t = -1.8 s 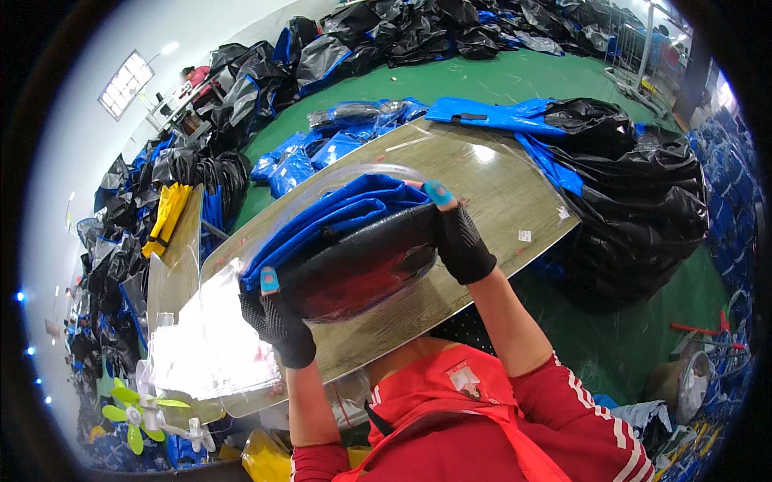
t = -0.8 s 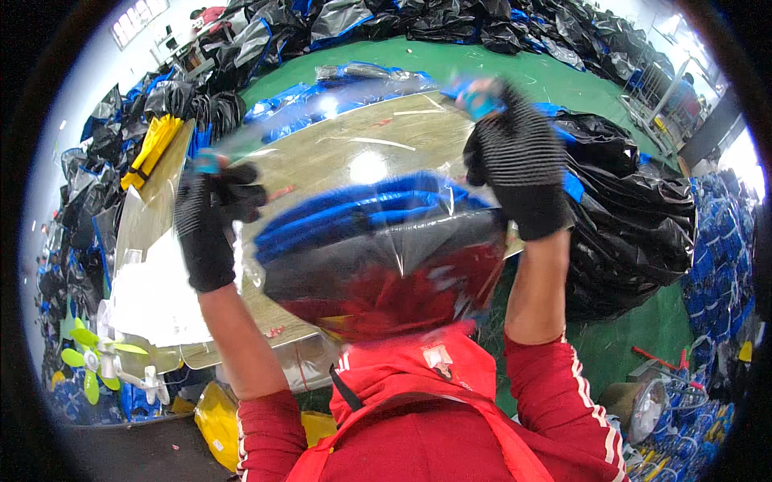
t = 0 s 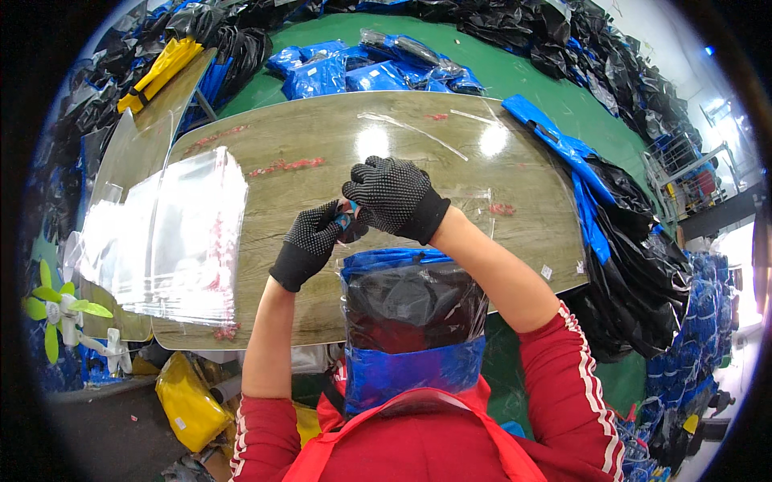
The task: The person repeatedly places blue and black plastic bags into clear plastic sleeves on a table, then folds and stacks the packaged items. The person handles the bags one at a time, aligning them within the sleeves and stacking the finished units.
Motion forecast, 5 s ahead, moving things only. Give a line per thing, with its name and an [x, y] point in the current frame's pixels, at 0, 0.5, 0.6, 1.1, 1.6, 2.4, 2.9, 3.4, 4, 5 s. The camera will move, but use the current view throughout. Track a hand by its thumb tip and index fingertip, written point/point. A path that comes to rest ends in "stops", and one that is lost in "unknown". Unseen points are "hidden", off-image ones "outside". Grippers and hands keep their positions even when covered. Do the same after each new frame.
folded blue and black bag in clear sleeve: [414, 325] [416, 329] [416, 331] [412, 327] [415, 335] [416, 300] hidden hidden hidden hidden
blue and black plastic bag: [591, 163] [591, 163] [591, 163] [591, 163] [591, 163] [587, 166] [547, 218] [487, 221] [413, 220] [422, 237]
left hand: [344, 221]/[352, 209] [355, 222]/[364, 214] [354, 226]/[361, 214] [327, 207]/[341, 207] [313, 303]/[329, 303] [354, 268]/[358, 264] [460, 153]/[474, 174] [529, 271]/[518, 259] [217, 232]/[211, 221] [424, 257]/[429, 221]
right hand: [362, 209]/[360, 195] [378, 213]/[370, 201] [377, 220]/[370, 209] [582, 156]/[582, 156] [499, 300]/[484, 290] [612, 178]/[616, 171] [529, 406]/[531, 390] [558, 249]/[578, 247] [591, 265]/[592, 268] [602, 225]/[606, 223]

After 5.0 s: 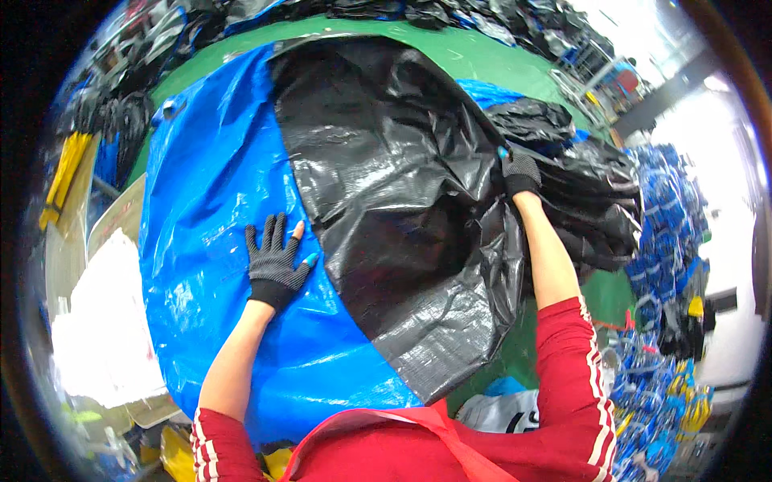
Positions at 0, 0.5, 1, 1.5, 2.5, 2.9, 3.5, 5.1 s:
blue and black plastic bag: [326, 235] [275, 218] [306, 265] [330, 273] [331, 275] [369, 274] [420, 253] [324, 276]
left hand: [310, 261]/[300, 224] [360, 266]/[358, 230] [316, 280]/[311, 241] [303, 373]/[301, 332] [257, 246]/[242, 225] [362, 279]/[366, 239] [404, 294]/[426, 270] [342, 258]/[332, 217]
right hand: [503, 152]/[509, 148] [359, 52]/[363, 29] [474, 279]/[467, 267] [467, 282]/[453, 270] [417, 206]/[419, 172] [444, 192]/[466, 160] [424, 211]/[434, 199] [394, 195]/[404, 185]

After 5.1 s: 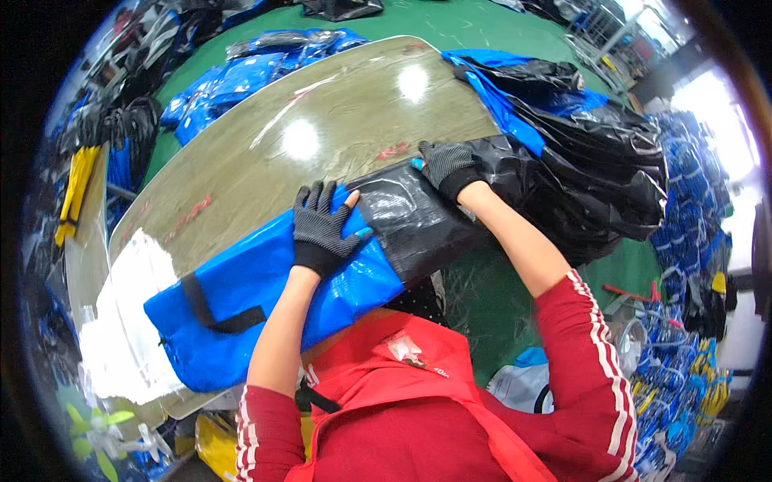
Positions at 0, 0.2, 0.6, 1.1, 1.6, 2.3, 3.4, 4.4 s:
blue and black plastic bag: [350, 253] [357, 249] [360, 245] [303, 273] [291, 285] [297, 289] [340, 234] [367, 193]
left hand: [368, 233]/[355, 193] [364, 235]/[351, 194] [429, 236]/[406, 182] [287, 222]/[291, 198] [313, 279]/[285, 240] [207, 369]/[200, 364] [357, 211]/[357, 187] [335, 283]/[327, 267]
right hand: [416, 166]/[426, 155] [462, 167]/[466, 149] [516, 179]/[525, 178] [351, 297]/[327, 244] [332, 218]/[352, 175] [258, 282]/[247, 247] [376, 257]/[381, 209] [432, 230]/[433, 214]

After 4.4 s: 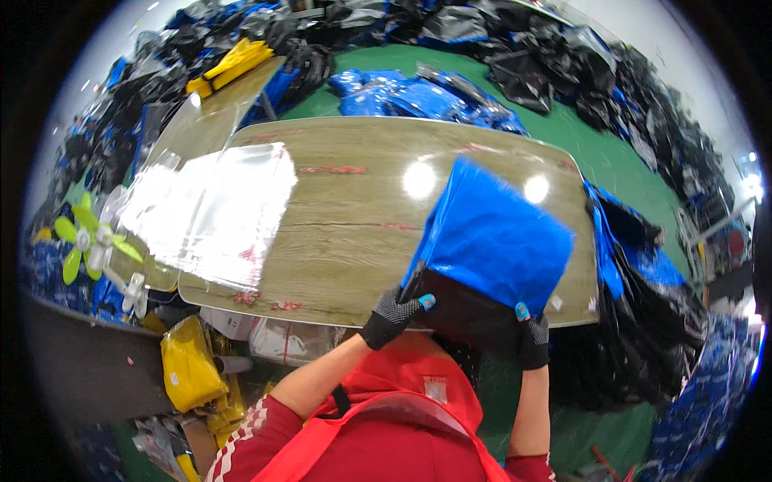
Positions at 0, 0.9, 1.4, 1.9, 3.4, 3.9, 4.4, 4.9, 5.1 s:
blue and black plastic bag: [489, 253] [490, 269] [406, 326] [394, 329] [399, 341] [406, 347] [405, 355] [419, 355] [410, 358]
clear plastic sleeve: [235, 214] [321, 217] [389, 209] [432, 213] [438, 256] [430, 278] [430, 305] [442, 313] [433, 310]
left hand: [426, 301]/[421, 287] [362, 251]/[357, 245] [387, 281]/[385, 274] [363, 303]/[369, 284] [366, 298]/[364, 286] [357, 363]/[355, 340] [363, 389]/[360, 350] [383, 348]/[379, 323] [366, 343]/[368, 320]
right hand: [516, 309]/[519, 300] [536, 308]/[528, 297] [462, 348]/[459, 340] [474, 287]/[470, 289] [469, 354]/[467, 342] [456, 383]/[456, 378] [442, 411]/[453, 381] [454, 378]/[472, 346] [457, 393]/[471, 354]

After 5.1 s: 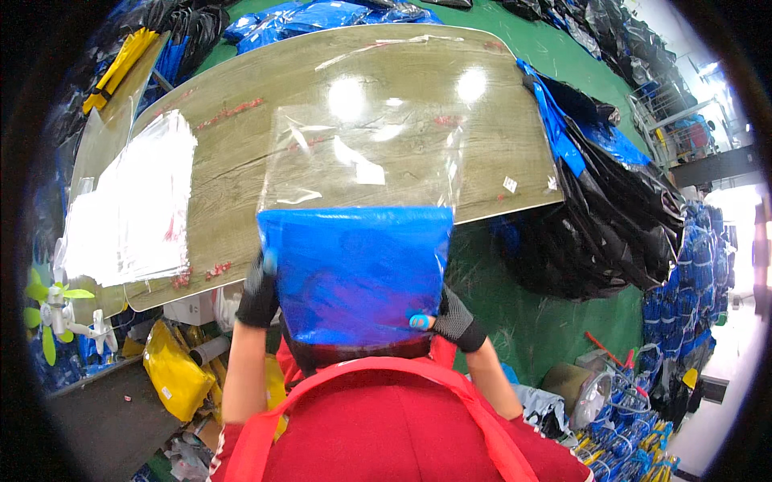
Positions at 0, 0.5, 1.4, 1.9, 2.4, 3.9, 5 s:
blue and black plastic bag: [358, 283] [372, 275] [334, 157] [397, 111] [382, 51] [362, 247] [366, 253]
clear plastic sleeve: [362, 223] [373, 230] [316, 132] [375, 116] [365, 56] [359, 227] [367, 250]
left hand: [303, 282]/[304, 255] [322, 300]/[320, 269] [309, 251]/[321, 228] [310, 153]/[273, 96] [183, 45]/[211, 37] [290, 140]/[311, 140] [261, 217]/[275, 212]
right hand: [421, 310]/[427, 261] [419, 295]/[423, 253] [417, 238]/[434, 179] [470, 158]/[533, 89] [524, 42]/[528, 17] [331, 115]/[318, 105] [456, 208]/[441, 195]

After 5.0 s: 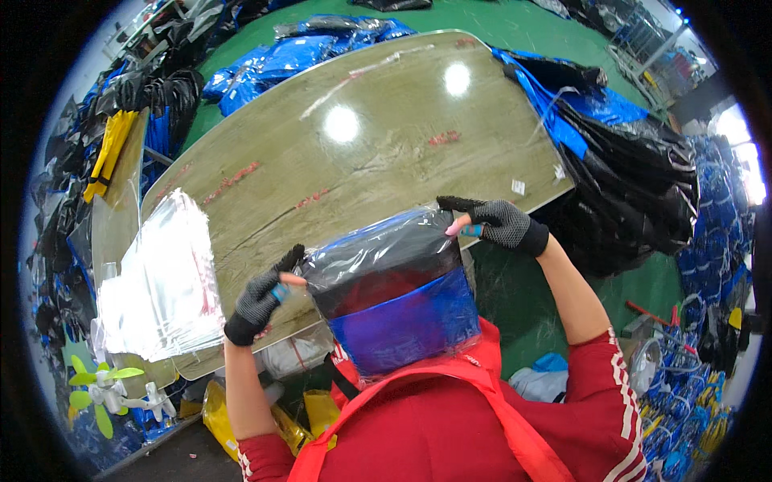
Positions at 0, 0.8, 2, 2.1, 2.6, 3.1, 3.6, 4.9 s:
blue and black plastic bag: [557, 75] [557, 75] [513, 32] [516, 8] [439, 129] [409, 192] [372, 202] [346, 206]
left hand: [286, 280]/[299, 272] [314, 265]/[320, 261] [448, 146]/[436, 115] [449, 139]/[437, 112] [229, 165]/[247, 154] [229, 269]/[249, 269] [189, 302]/[191, 310] [213, 214]/[197, 203]
right hand: [468, 229]/[451, 219] [488, 242]/[493, 212] [544, 31]/[547, 29] [555, 16]/[555, 10] [587, 266]/[584, 256] [555, 162]/[586, 164] [588, 206]/[577, 206] [440, 129]/[425, 99]

